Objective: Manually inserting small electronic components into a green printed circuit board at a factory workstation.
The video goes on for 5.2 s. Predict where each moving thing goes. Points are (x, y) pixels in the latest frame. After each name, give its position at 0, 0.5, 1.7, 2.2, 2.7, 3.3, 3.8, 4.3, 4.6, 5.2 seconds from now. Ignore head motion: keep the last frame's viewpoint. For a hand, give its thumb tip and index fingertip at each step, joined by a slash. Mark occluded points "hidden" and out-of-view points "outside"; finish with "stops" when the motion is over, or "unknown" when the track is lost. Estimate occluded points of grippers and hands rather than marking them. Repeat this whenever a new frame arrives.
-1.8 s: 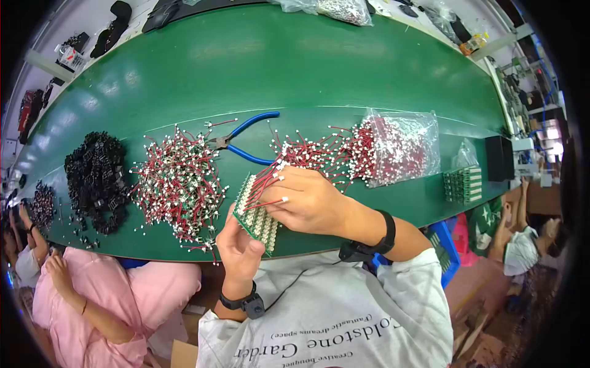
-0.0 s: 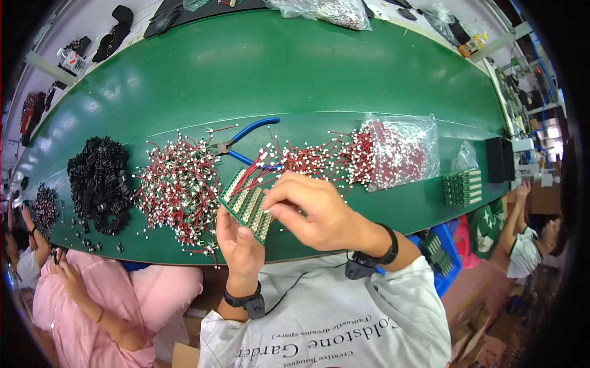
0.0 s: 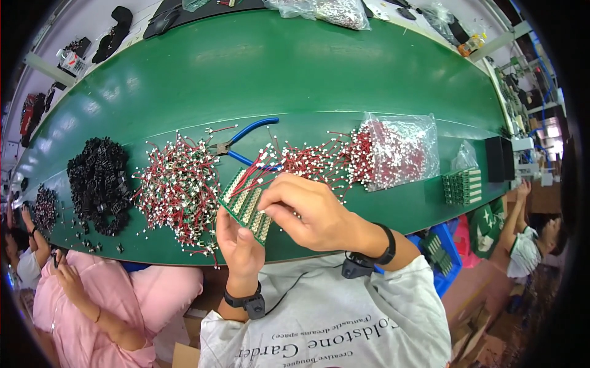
green circuit board panel: (247, 205) (252, 215) (261, 225) (260, 223) (260, 226) (257, 228) (236, 222) (220, 220) (223, 201) (242, 185)
red wire with white connectors: (263, 212) (260, 198) (268, 195) (268, 196) (274, 209) (272, 217) hidden hidden hidden hidden
red wire with white connectors: hidden hidden hidden hidden hidden hidden hidden hidden (268, 139) (260, 175)
left hand: (243, 230)/(235, 193) (249, 245)/(234, 196) (250, 241)/(250, 200) (263, 248)/(246, 204) (264, 254)/(253, 210) (263, 258)/(252, 214) (228, 245)/(223, 206) (215, 241)/(204, 209) (219, 221)/(210, 192) (244, 216)/(230, 170)
right hand: (273, 207)/(268, 201) (263, 205)/(258, 197) (275, 210)/(268, 202) (273, 212)/(264, 201) (274, 221)/(265, 215) (275, 224)/(260, 216) (282, 165)/(280, 160) (270, 131)/(276, 127) (271, 137)/(267, 134) (270, 180)/(268, 173)

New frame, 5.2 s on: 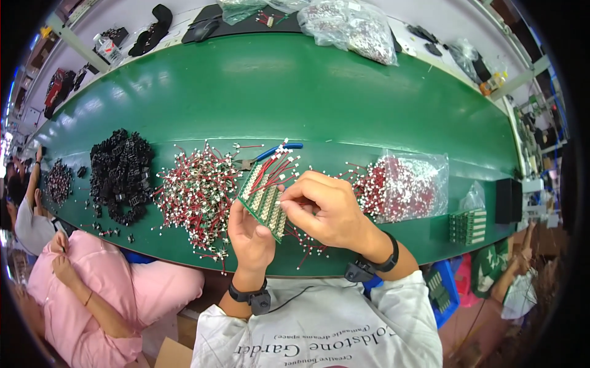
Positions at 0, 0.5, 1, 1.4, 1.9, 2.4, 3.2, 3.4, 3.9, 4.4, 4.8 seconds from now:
green circuit board panel: (263, 202) (268, 211) (271, 218) (267, 223) (270, 224) (270, 226) (269, 231) stops
red wire with white connectors: (281, 196) (289, 203) (287, 206) (288, 215) (289, 220) (292, 225) (286, 228) (293, 227) (290, 223) (291, 222) (288, 227)
left hand: (261, 230)/(253, 187) (275, 244)/(251, 196) (281, 246)/(263, 203) (278, 253)/(259, 210) (281, 253)/(260, 210) (283, 258)/(258, 214) (270, 261)/(264, 217) (276, 260)/(264, 216) stops
right hand: (289, 202)/(288, 196) (286, 208)/(283, 201) (286, 215)/(287, 208) (283, 220)/(285, 214) (285, 223)/(288, 217) (284, 227)/(287, 221) (285, 231)/(288, 222) (287, 229)/(290, 222) (286, 228)/(288, 220) (286, 228)/(288, 221) (281, 226)/(285, 220)

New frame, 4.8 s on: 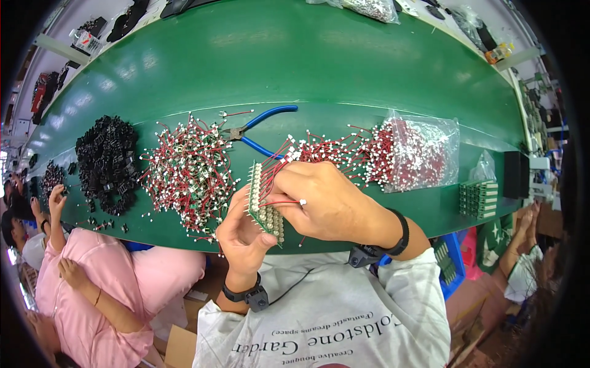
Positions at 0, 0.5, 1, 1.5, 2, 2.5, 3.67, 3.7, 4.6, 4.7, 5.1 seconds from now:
green circuit board panel: (264, 208) (209, 209) (234, 211) (259, 199) (267, 205) (265, 207) (267, 208) (267, 208) (217, 212) (219, 214) (223, 213)
red wire with white connectors: (285, 202) (225, 190) (253, 195) hidden hidden hidden hidden hidden hidden hidden hidden
red wire with white connectors: hidden hidden (298, 221) (278, 184) (284, 196) (281, 199) (286, 204) (285, 205) (231, 201) (234, 202) (240, 200)
left hand: (274, 239)/(256, 191) (215, 236)/(200, 191) (234, 234)/(228, 195) (268, 226)/(247, 186) (275, 237)/(258, 191) (275, 239)/(257, 194) (277, 239)/(261, 196) (277, 239)/(261, 196) (219, 239)/(204, 200) (221, 240)/(205, 201) (227, 237)/(210, 199)
right hand: (276, 202)/(281, 194) (308, 235)/(297, 227) (304, 225)/(300, 222) (281, 202)/(276, 198) (282, 206)/(278, 199) (281, 210)/(277, 204) (281, 210)/(279, 205) (281, 210)/(278, 206) (286, 203)/(279, 193) (285, 203)/(279, 194) (285, 192)/(284, 190)

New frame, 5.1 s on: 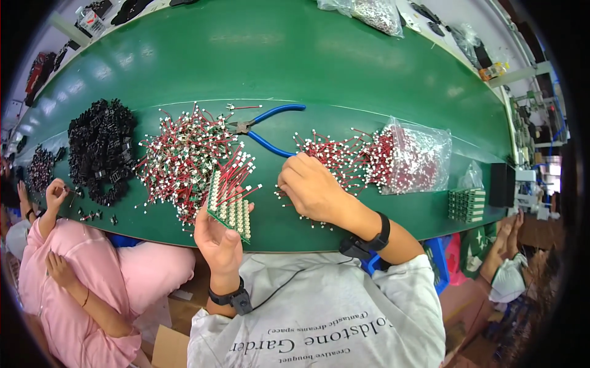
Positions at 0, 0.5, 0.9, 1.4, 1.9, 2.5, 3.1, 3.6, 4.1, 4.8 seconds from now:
green circuit board panel: (229, 206) (237, 204) (234, 195) (254, 183) (257, 191) (258, 196) (243, 199) (222, 201) (226, 199) (247, 185)
red wire with white connectors: (246, 193) (254, 192) (251, 182) (273, 168) hidden hidden hidden hidden hidden hidden
red wire with white connectors: hidden hidden (290, 155) (288, 188) (281, 183) (281, 182) hidden hidden hidden hidden
left hand: (233, 230)/(214, 191) (240, 229)/(222, 190) (236, 219)/(220, 183) (257, 205)/(240, 170) (269, 225)/(243, 180) (276, 229)/(249, 186) (248, 227)/(226, 185) (219, 221)/(208, 185) (217, 215)/(210, 181) (240, 199)/(229, 169)
right hand: (287, 189)/(287, 186) (280, 194)/(282, 187) (292, 156)/(289, 152) (296, 186)/(292, 177) (279, 205)/(278, 197) (280, 206)/(283, 199) (286, 195)/(286, 185) (278, 197)/(280, 193) (280, 196)/(280, 190) (291, 181)/(283, 177)

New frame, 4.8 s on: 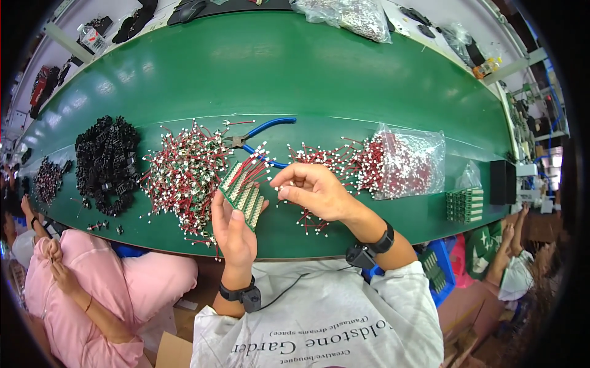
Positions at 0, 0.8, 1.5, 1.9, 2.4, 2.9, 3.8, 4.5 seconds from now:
red wire with white connectors: (278, 189) (259, 201) hidden hidden hidden hidden hidden hidden
left hand: (236, 208)/(226, 181) (252, 215)/(232, 185) (254, 222)/(232, 193) (253, 223)/(231, 197) (256, 226)/(237, 202) (258, 226)/(238, 201) stops
right hand: (282, 190)/(276, 186) (263, 204)/(263, 196) (262, 206)/(260, 199) (262, 212)/(259, 204) (263, 214)/(261, 208) (266, 211)/(264, 205) (262, 213)/(257, 206) (263, 218)/(263, 211)

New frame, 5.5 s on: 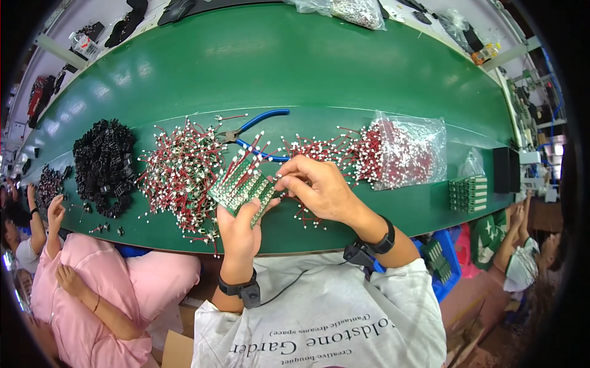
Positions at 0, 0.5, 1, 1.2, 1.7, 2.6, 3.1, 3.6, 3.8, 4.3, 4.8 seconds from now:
green circuit board panel: (243, 190) (248, 187) (251, 186) (253, 186) (254, 187) (253, 195) (217, 197) (221, 199) (227, 196) (232, 193) (249, 205)
red wire with white connectors: hidden hidden hidden hidden hidden hidden hidden (328, 152) (339, 134) (345, 137) (345, 136)
left hand: (257, 200)/(250, 171) (262, 206)/(255, 176) (269, 206)/(259, 176) (271, 204)/(260, 174) (272, 205)/(262, 176) (267, 222)/(259, 187) (231, 214)/(215, 182) (235, 217)/(219, 185) (238, 214)/(223, 182) (242, 211)/(230, 180) (258, 222)/(246, 190)
right hand: (286, 180)/(282, 174) (278, 177)/(278, 173) (277, 176)/(278, 172) (276, 176)/(274, 169) (277, 176)/(273, 170) (271, 184)/(273, 179) (330, 148)/(329, 132) (330, 150)/(332, 146) (343, 140)/(340, 136) (343, 145)/(340, 137) (345, 140)/(331, 133)

